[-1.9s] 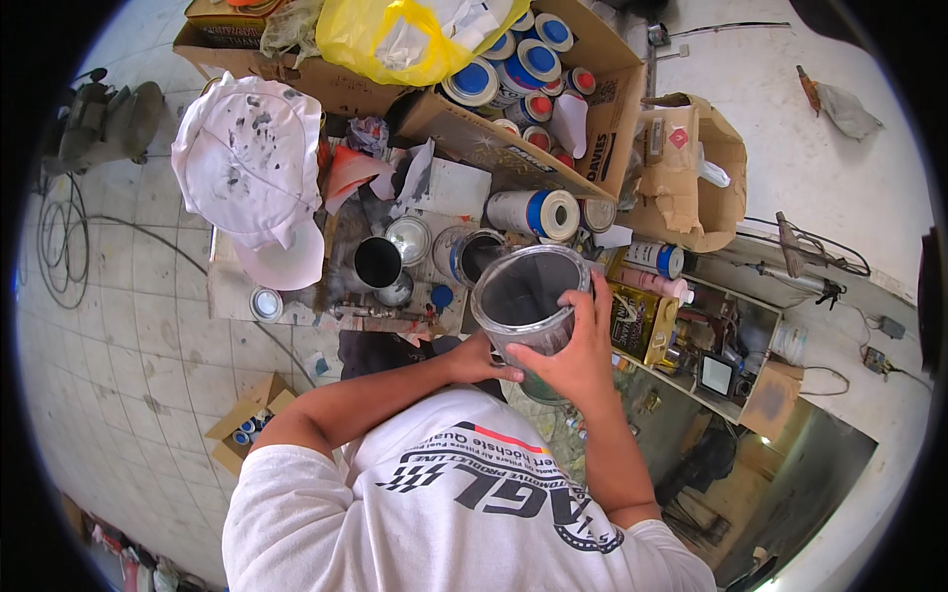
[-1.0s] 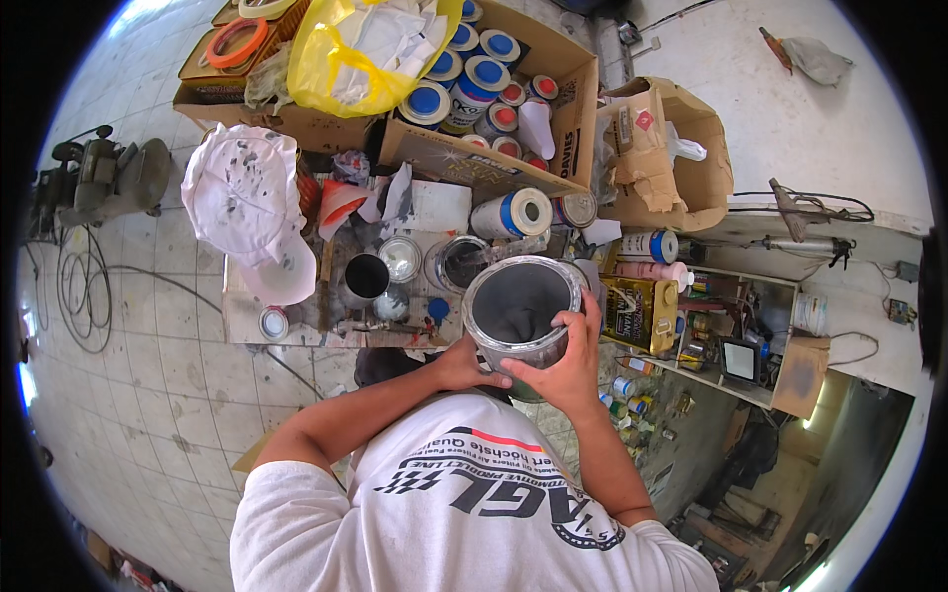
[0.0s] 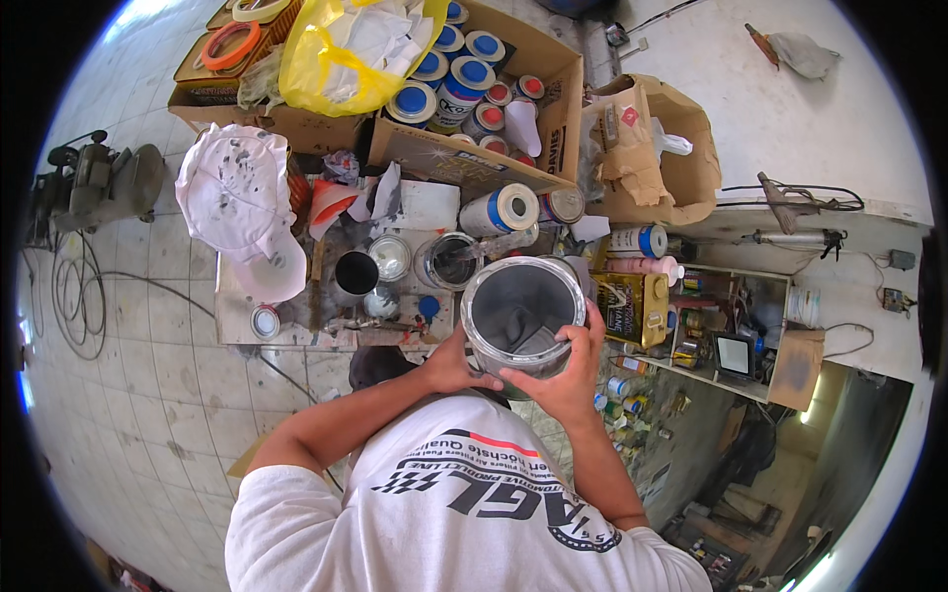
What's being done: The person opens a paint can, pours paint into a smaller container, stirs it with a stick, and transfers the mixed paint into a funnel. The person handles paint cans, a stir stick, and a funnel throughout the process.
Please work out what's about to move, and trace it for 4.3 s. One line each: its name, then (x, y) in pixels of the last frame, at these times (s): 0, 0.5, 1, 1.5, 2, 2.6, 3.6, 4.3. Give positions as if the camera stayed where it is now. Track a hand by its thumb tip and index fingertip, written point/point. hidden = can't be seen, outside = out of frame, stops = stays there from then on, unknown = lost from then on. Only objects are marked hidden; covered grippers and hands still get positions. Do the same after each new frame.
large green-labelled paint can: (523, 317) (575, 330) (724, 339) (721, 343) (711, 354) (680, 340) (691, 321) (691, 321)
round metal paint can lid: hidden (549, 270) (563, 294) (562, 290) (746, 320) (740, 351) (732, 332) (732, 332)
left hand: (497, 390)/(479, 313) (479, 378)/(463, 331) (545, 336)/(548, 295) (554, 317)/(559, 246) (718, 349)/(772, 302) (706, 367)/(755, 348) (371, 340)/(368, 326) (357, 333)/(357, 322)
right hand: (507, 371)/(560, 333) (563, 403)/(631, 372) (722, 386)/(749, 392) (691, 356)/(716, 370) (682, 346)/(721, 356) (654, 350)/(690, 349) (472, 249)/(491, 254) (474, 252)/(490, 262)

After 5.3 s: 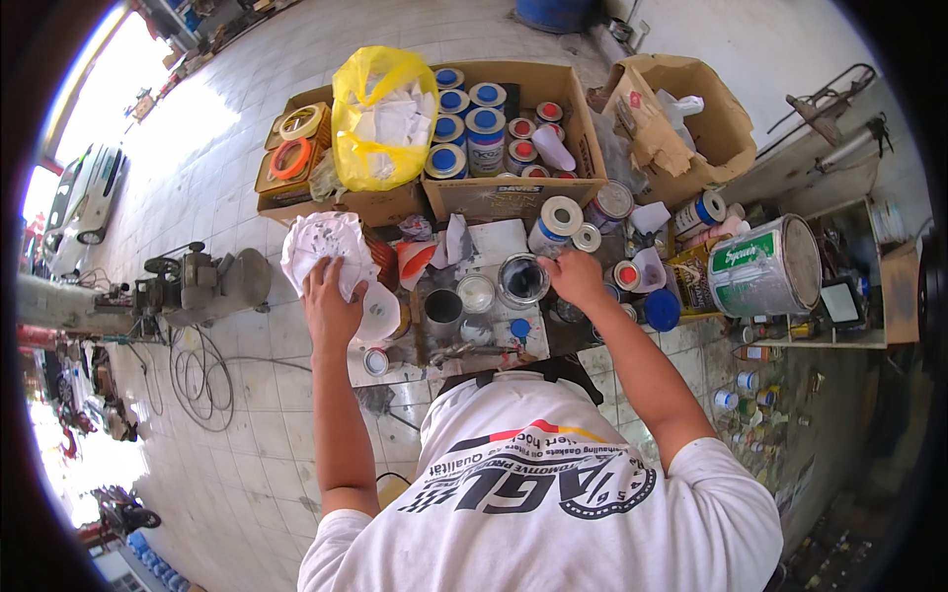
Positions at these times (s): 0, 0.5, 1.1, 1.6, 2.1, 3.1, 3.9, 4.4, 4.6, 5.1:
left hand: (359, 286)/(340, 257) (365, 290)/(342, 259) (369, 288)/(346, 259) (370, 290)/(347, 257) (374, 287)/(347, 257) (375, 285)/(346, 257) (368, 277)/(345, 254) (451, 339)/(447, 332) (457, 347)/(470, 357) (441, 298)/(438, 301)
right hand: (536, 263)/(555, 268) (533, 273)/(553, 278) (533, 277)/(548, 278) (534, 263)/(553, 267) (533, 274)/(553, 280) (532, 279)/(545, 281) (540, 268)/(554, 272) (534, 278)/(547, 286) (533, 265)/(547, 270) (543, 267)/(557, 282)

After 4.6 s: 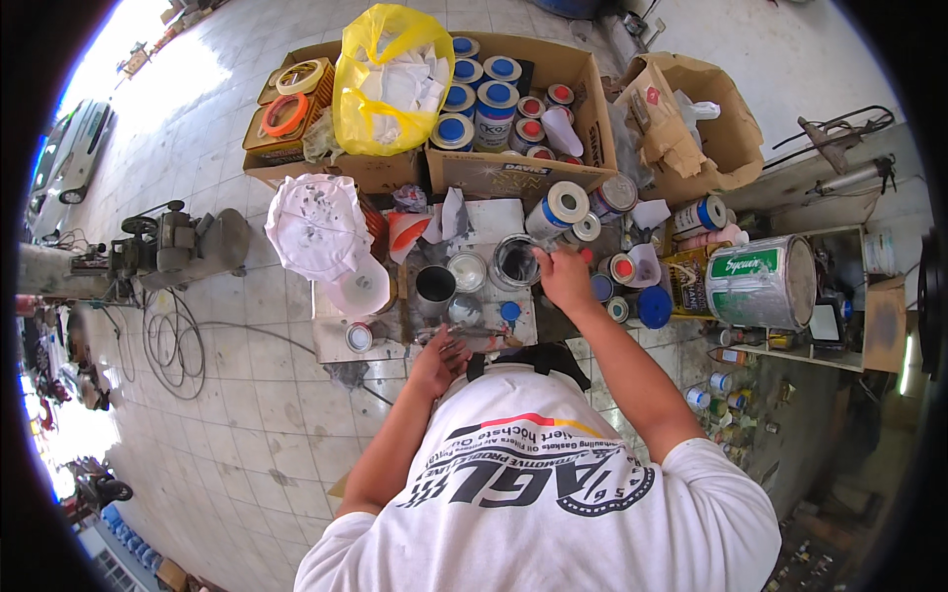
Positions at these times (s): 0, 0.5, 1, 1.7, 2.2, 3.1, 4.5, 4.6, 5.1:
small open paint can: (517, 262) (517, 262) (518, 264) (513, 261) (490, 242) (472, 240) (490, 220) (493, 218) (495, 212)
paint stir stick: (536, 253) (542, 252) (555, 252) (533, 257) (520, 223) (476, 239) (495, 228) stops
white paper strainer funnel: (453, 213) (453, 213) (457, 214) (436, 273) (438, 274) (443, 285) (451, 281) (455, 278) (457, 275)
spray gun with metal cup: (434, 286) (434, 286) (434, 286) (415, 304) (436, 302) (445, 308) (458, 307) stops
left hand: (444, 326)/(455, 337) (436, 276)/(431, 278) (448, 229)/(441, 223) (426, 310)/(425, 296) (446, 314)/(432, 290) (457, 306)/(394, 275) (469, 294)/(450, 266) (471, 292)/(453, 264) (478, 295)/(456, 265)
right hand: (533, 249)/(546, 255) (541, 252)/(553, 268) (523, 303)/(541, 258) (499, 287)/(532, 233) (489, 273)/(493, 218) (480, 274)/(448, 239) (502, 259)/(472, 238) (503, 257)/(476, 236) (503, 252)/(473, 228)

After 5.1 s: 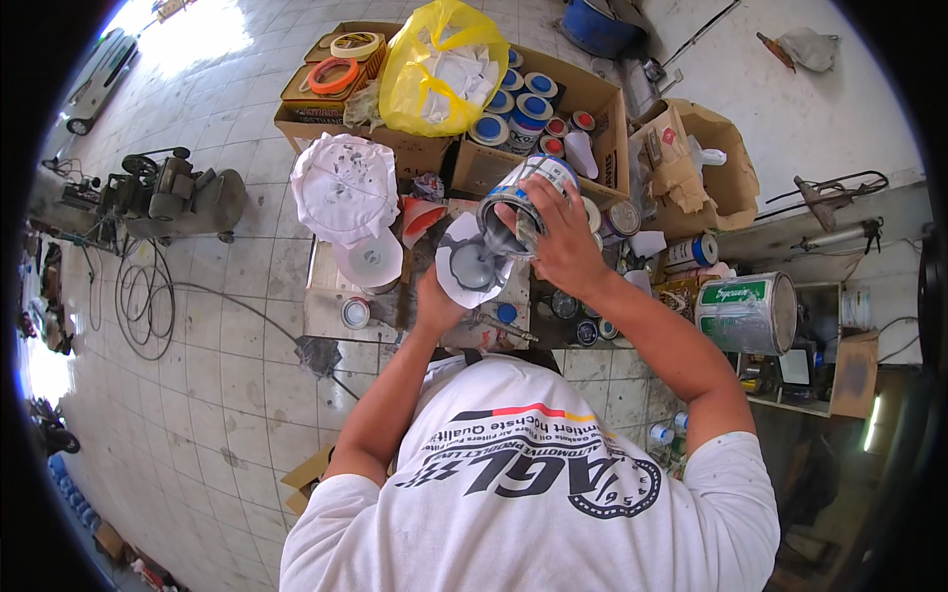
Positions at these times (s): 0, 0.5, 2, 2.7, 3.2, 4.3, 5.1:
small open paint can: (526, 206) (527, 215) (518, 217) (524, 230) (518, 237) (507, 220) (507, 220)
paint stir stick: (527, 216) (542, 207) (509, 240) (536, 224) (544, 216) stops
white paper strainer funnel: (472, 262) (473, 263) (469, 272) (463, 281) (455, 282) (468, 263) (473, 250)
spray gun with metal cup: (467, 295) (468, 296) (465, 301) (459, 310) hidden (464, 298) (477, 272)
left hand: (487, 287)/(470, 254) (490, 289)/(472, 254) (482, 293)/(464, 260) (478, 302)/(460, 271) (472, 302)/(451, 271) (481, 300)/(463, 268) (498, 287)/(479, 252)
right hand: (527, 244)/(506, 215) (525, 253)/(511, 196) (525, 255)/(497, 225) (522, 267)/(512, 213) (517, 272)/(521, 208) (484, 294)/(488, 286) (500, 273)/(502, 261)

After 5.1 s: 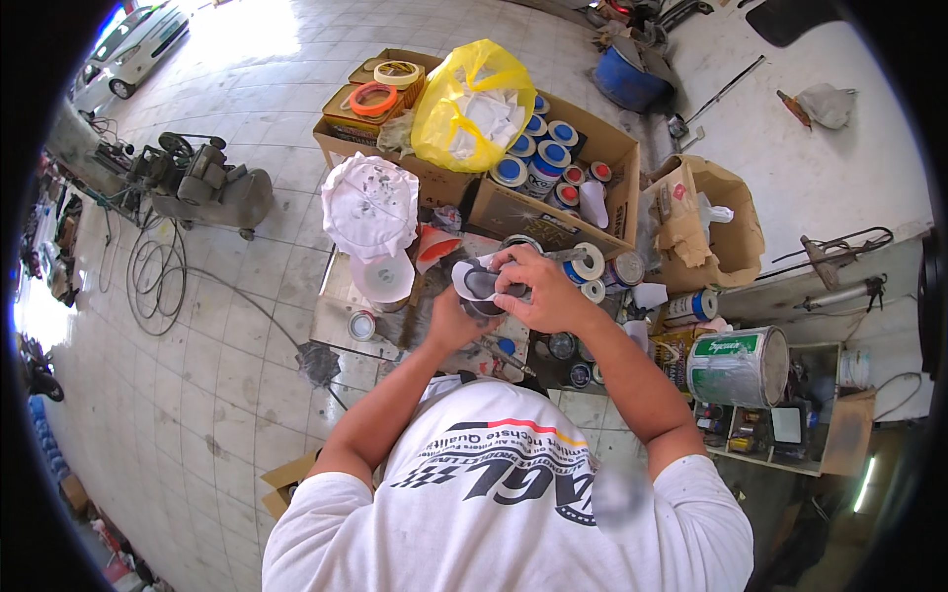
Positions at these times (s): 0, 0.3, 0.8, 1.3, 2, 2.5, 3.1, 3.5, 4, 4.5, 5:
white paper strainer funnel: (480, 280) (485, 270) (489, 261) (484, 274) (437, 357) (316, 368) (247, 279) (255, 253) (253, 265) (250, 276) (250, 280)
spray gun with metal cup: (481, 303) (486, 297) (487, 296) (485, 301) (445, 385) (329, 398) (246, 310) (253, 281) (254, 287) (253, 300) (253, 304)
paint-stained white rag: (370, 206) (370, 206) (370, 206) (370, 206) (370, 206) (365, 201) (500, 140) (515, 166) stops
gold rectangular thinner can: hidden hidden hidden hidden hidden hidden (381, 206) (380, 204) (272, 220) (248, 234) (245, 232)
left hand: (500, 319)/(486, 285) (502, 315)/(486, 281) (500, 316)/(483, 275) (499, 318)/(483, 282) (464, 379)/(439, 348) (353, 382)/(315, 359) (268, 303)/(249, 272) (268, 279)/(256, 254) (263, 282)/(248, 264) (261, 293)/(242, 276) (261, 297)/(244, 282)
right hand: (501, 304)/(505, 293) (508, 295)/(513, 284) (513, 288)/(519, 274) (510, 300)/(514, 289) (468, 337)/(464, 323) (373, 244)/(368, 203) (518, 170)/(528, 165) (395, 247)/(430, 196) (314, 237)/(300, 180) (269, 264)/(227, 224) (260, 261)/(221, 222)

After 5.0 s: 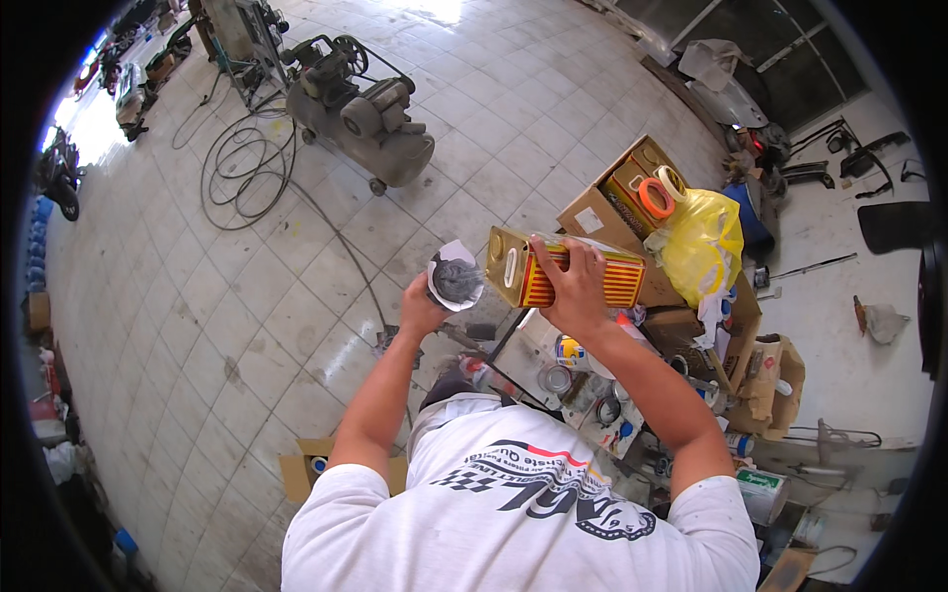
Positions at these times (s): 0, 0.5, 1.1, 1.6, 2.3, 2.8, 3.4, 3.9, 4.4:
white paper strainer funnel: (455, 277) (455, 273) (461, 267) (482, 255) (546, 285) (676, 355) (721, 400) (721, 391) (725, 374)
spray gun with metal cup: (446, 302) (446, 299) (449, 292) (470, 286) (529, 317) (603, 362) (666, 401) (668, 400) (673, 390)
gold rectangular thinner can: (563, 271) (570, 269) (565, 265) (586, 255) (607, 277) (597, 265) stops
left hand: (461, 302)/(444, 274) (462, 297)/(444, 270) (469, 293)/(454, 263) (494, 291)/(481, 259) (552, 328)/(547, 282) (651, 390)/(659, 350) (664, 422)/(667, 387) (669, 421)/(670, 385) (669, 413)/(678, 371)
right hand: (535, 294)/(533, 238) (553, 290)/(559, 231) (565, 296)/(583, 229) (585, 281)/(633, 242) (616, 306)/(658, 277) (672, 412)/(688, 398) (718, 416)/(724, 411) (719, 408)/(726, 404) (728, 383)/(732, 379)

